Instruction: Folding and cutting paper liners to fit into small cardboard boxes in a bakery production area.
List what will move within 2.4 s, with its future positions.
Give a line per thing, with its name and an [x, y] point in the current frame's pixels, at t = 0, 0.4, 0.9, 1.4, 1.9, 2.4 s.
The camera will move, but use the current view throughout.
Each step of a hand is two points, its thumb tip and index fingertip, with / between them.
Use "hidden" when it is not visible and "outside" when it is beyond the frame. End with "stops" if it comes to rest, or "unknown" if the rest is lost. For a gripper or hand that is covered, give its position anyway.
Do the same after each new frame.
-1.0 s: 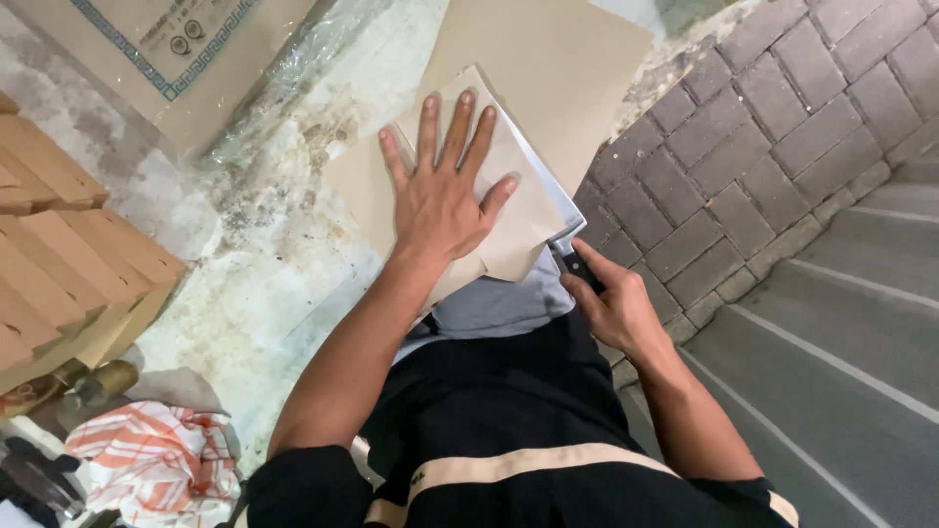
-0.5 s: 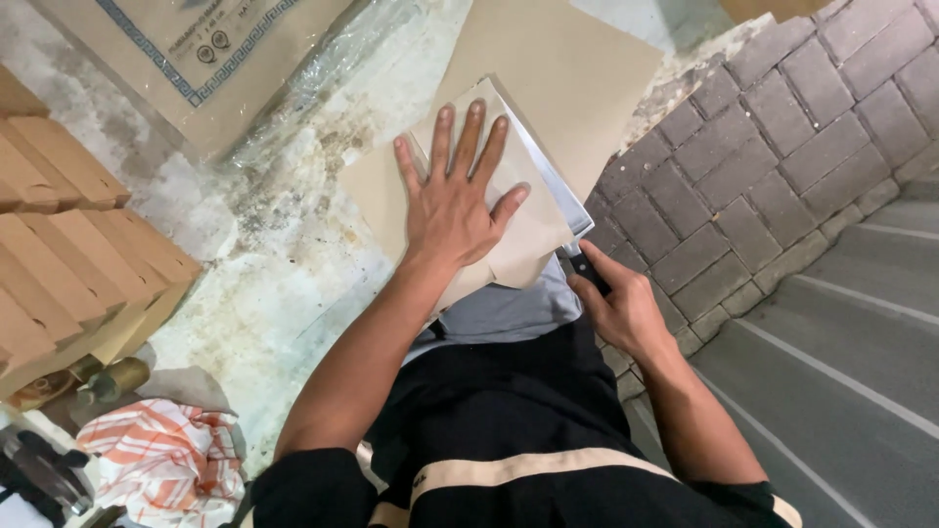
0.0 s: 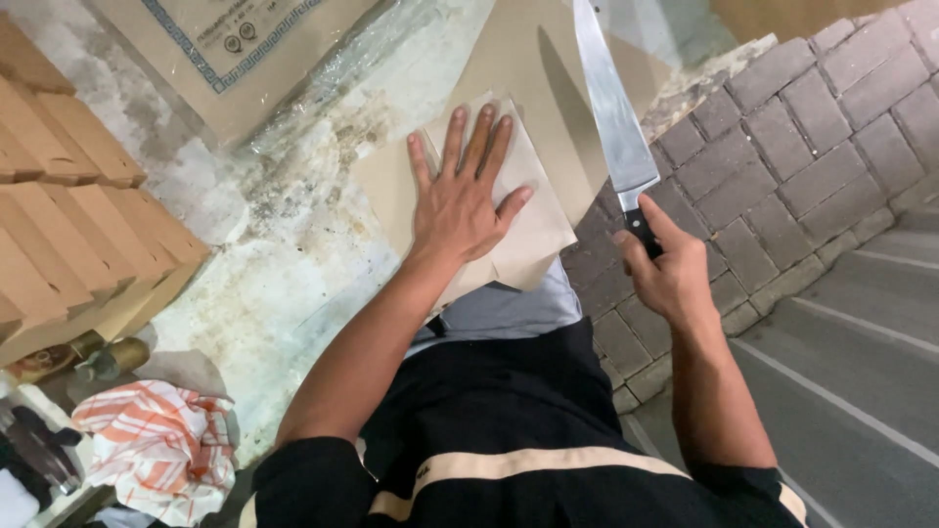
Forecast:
large black-handled knife: [619, 135] [612, 53] [604, 61] stops
narrow brown paper strip: [521, 198] [497, 167] [465, 152] [307, 275] stops
wide brown paper sheet: [448, 213] [448, 225] [456, 236] [448, 182] [450, 215] [434, 244]
left hand: [529, 189]/[507, 120] [469, 162]/[439, 95] [430, 147]/[417, 93] [284, 280]/[237, 235] [462, 311]/[463, 295] [390, 302]/[386, 293]
right hand: [624, 236]/[641, 199] [636, 130]/[642, 94] [524, 195]/[545, 150] [514, 205]/[535, 145] [518, 248]/[536, 207] [507, 228]/[517, 202]

